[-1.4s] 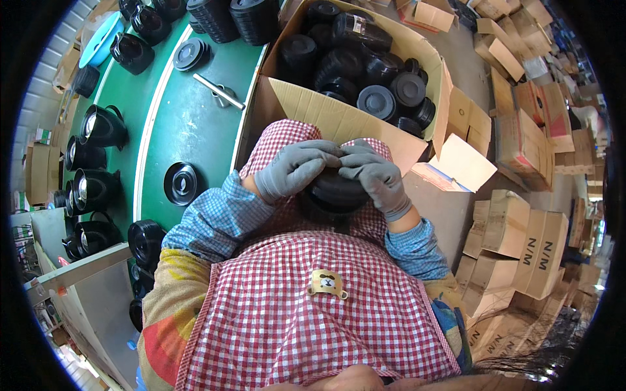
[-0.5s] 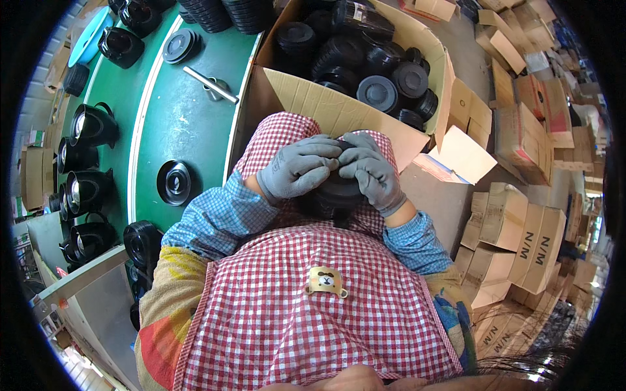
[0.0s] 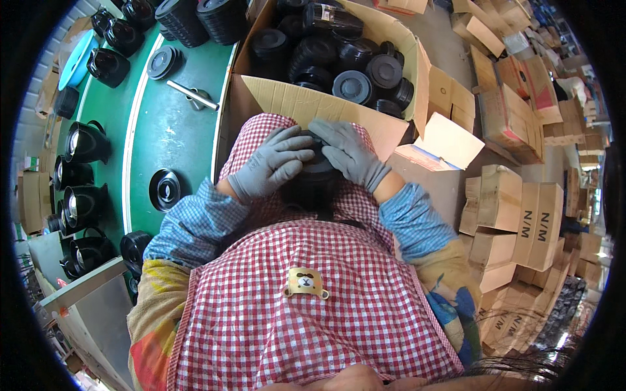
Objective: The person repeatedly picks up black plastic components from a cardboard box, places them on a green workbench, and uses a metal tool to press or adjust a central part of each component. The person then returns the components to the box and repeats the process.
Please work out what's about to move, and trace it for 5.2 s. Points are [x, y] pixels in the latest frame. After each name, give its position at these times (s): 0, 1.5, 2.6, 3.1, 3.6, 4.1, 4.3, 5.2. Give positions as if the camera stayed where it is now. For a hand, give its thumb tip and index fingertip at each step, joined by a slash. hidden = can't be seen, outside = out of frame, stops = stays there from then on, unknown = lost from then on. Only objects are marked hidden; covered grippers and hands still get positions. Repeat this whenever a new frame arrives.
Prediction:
black thermos jug: [311, 190] [315, 188] [308, 169] [315, 171] [309, 171] [312, 179] [297, 179] [310, 179]
round black base cap: [313, 158] [313, 165] [310, 170] stops
metal T-handle wrench: [195, 97] [195, 97] [195, 97] [195, 97] [195, 97] [195, 97] [195, 97] [215, 86]
left hand: [301, 168]/[312, 156] [301, 166]/[314, 152] [338, 134]/[335, 132] [335, 150]/[347, 138] [331, 138]/[337, 129] [337, 148]/[342, 141] [334, 151]/[338, 141] [202, 95]/[197, 94]
right hand: [323, 149]/[315, 123] [301, 142]/[305, 95] [308, 201]/[281, 156] [338, 196]/[303, 153] [320, 194]/[302, 152] [317, 195]/[289, 180] [312, 198]/[288, 175] [323, 113]/[323, 73]

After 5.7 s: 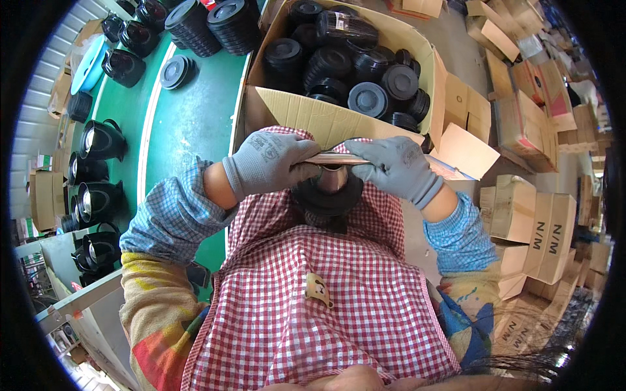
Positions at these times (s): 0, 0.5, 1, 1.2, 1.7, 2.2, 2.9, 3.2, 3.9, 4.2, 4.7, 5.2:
black thermos jug: [326, 210] [326, 210] [326, 210] [326, 210] [326, 210] [326, 210] [326, 210] [326, 210] [315, 194] [293, 206] [200, 192] [132, 60]
round black base cap: [328, 191] [331, 194] [315, 193] [321, 181] [320, 180] [327, 179] [325, 189] [322, 193] [322, 176] [290, 201] hidden hidden
metal T-handle wrench: [333, 162] [338, 172] [312, 163] [324, 147] [322, 153] [345, 155] [332, 160] [327, 156] [404, 151] [384, 133] [224, 104] [210, 105]
left hand: [312, 171]/[314, 155] [321, 182]/[332, 164] [325, 153]/[324, 149] [322, 112]/[326, 101] [381, 228]/[376, 211] [323, 216]/[312, 215] [310, 181]/[316, 163] [323, 171]/[309, 164] [335, 148]/[326, 148] [305, 168]/[307, 154] [164, 191]/[172, 190] [138, 72]/[135, 74]
right hand: [353, 170]/[348, 145] [355, 184]/[338, 152] [320, 230]/[298, 173] [335, 180]/[298, 129] [348, 127]/[295, 126] [346, 186]/[356, 155] [344, 179]/[340, 152] [342, 171]/[324, 144] [404, 183]/[408, 156] [388, 167]/[398, 135] [243, 116]/[234, 97] [274, 104]/[271, 80]

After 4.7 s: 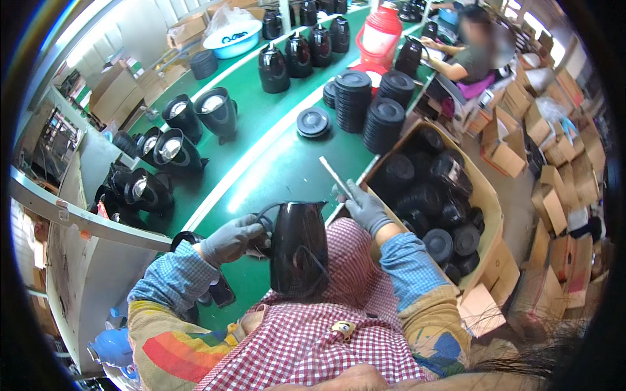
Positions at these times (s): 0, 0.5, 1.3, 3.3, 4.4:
black thermos jug: [297, 249] [284, 79] [285, 72] stops
metal T-handle wrench: [340, 186] [329, 177] stops
black thermos jug: [217, 113] [217, 113] [217, 113] [381, 301] [404, 316]
round black base cap: [253, 233] [253, 233] [253, 233] [253, 233] [421, 287]
left hand: [261, 223]/[265, 225] [281, 93]/[277, 92] [259, 101]/[246, 84] [232, 208]/[230, 194] [416, 266]/[423, 268]
right hand: [346, 203]/[346, 181] [376, 211]/[383, 191] [416, 270]/[421, 260] [388, 312]/[395, 283] [441, 291]/[423, 281]

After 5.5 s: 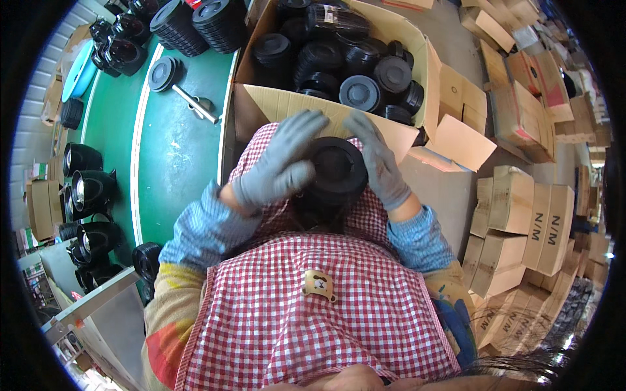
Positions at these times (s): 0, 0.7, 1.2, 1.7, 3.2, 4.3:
black thermos jug: [326, 198] [326, 198] [326, 198] [326, 198] [321, 205] [307, 208]
round black base cap: [332, 168] [323, 166] [321, 168] [319, 171] [334, 191] hidden
left hand: [314, 165]/[324, 123] [327, 178]/[322, 122] [326, 173]/[318, 116] [322, 170]/[312, 116] [320, 212]/[329, 186] [358, 170]/[354, 160]
right hand: [353, 155]/[342, 137] [339, 178]/[332, 151] [344, 189]/[325, 159] [357, 182]/[328, 156] [345, 169]/[326, 137] [306, 214]/[279, 188]

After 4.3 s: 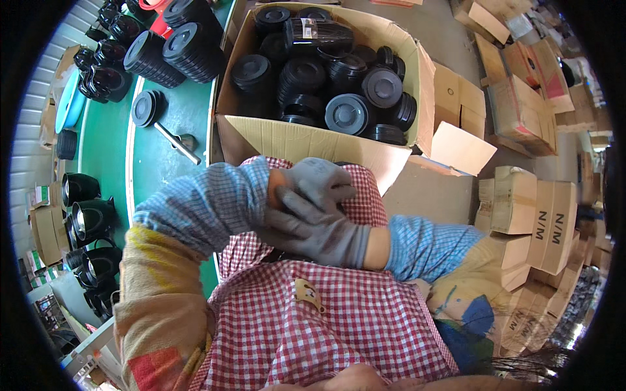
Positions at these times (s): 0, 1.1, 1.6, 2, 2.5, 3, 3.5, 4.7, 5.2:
metal T-handle wrench: [180, 143] [236, 165] [316, 210] [313, 208] [310, 208] [311, 189] [335, 208] [323, 203] [319, 195]
black thermos jug: [298, 239] [312, 232] stops
round black base cap: hidden [309, 263] [309, 263] [305, 247] [294, 222] [291, 201] [306, 192] [325, 204] [317, 204]
left hand: [344, 207]/[342, 193] [222, 177]/[214, 171] [301, 218]/[304, 195] [304, 205]/[310, 191] [310, 150]/[317, 133] [371, 261]/[366, 245] [308, 271]/[301, 263] [304, 223]/[313, 198] [307, 208]/[318, 192]
right hand: [291, 260]/[261, 240] [311, 203]/[296, 153] [339, 211]/[329, 185] [336, 220]/[327, 189] [329, 216]/[290, 163] [316, 163]/[288, 174] [338, 225]/[346, 191] [325, 224]/[328, 197] [333, 211]/[313, 186]

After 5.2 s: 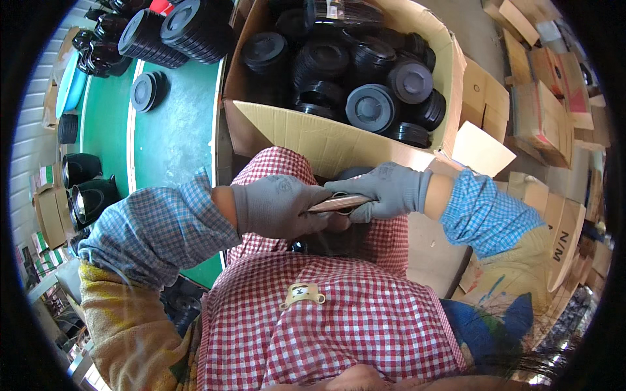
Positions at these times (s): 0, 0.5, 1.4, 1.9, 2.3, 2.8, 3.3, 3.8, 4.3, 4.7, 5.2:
metal T-handle wrench: [335, 206] [253, 137] [172, 193] stops
black thermos jug: [331, 241] [331, 241] [317, 240] [304, 260] [319, 258] [324, 271] [324, 271] [324, 271] [311, 250] [320, 250] [317, 251]
round black base cap: [333, 220] [316, 212] [316, 226] [306, 245] [325, 223] [333, 228] [333, 228] [338, 228] [164, 136] [155, 149] [155, 149]
left hand: [321, 223]/[333, 203] [230, 172]/[235, 143] [286, 155]/[308, 144] [297, 180]/[316, 174] [291, 214]/[300, 174] [258, 152]/[304, 148] [244, 148]/[279, 142] [310, 236]/[334, 183] [158, 132]/[153, 122] [115, 193]/[116, 187] [151, 267]/[152, 260]
right hand: [349, 224]/[328, 191] [386, 172]/[394, 118] [366, 215]/[371, 166] [360, 257]/[325, 187] [363, 155]/[342, 137] [392, 205]/[379, 180] [392, 213]/[367, 192] [376, 257]/[364, 177] [338, 230]/[335, 207] [356, 224]/[351, 197] [344, 216]/[338, 195]

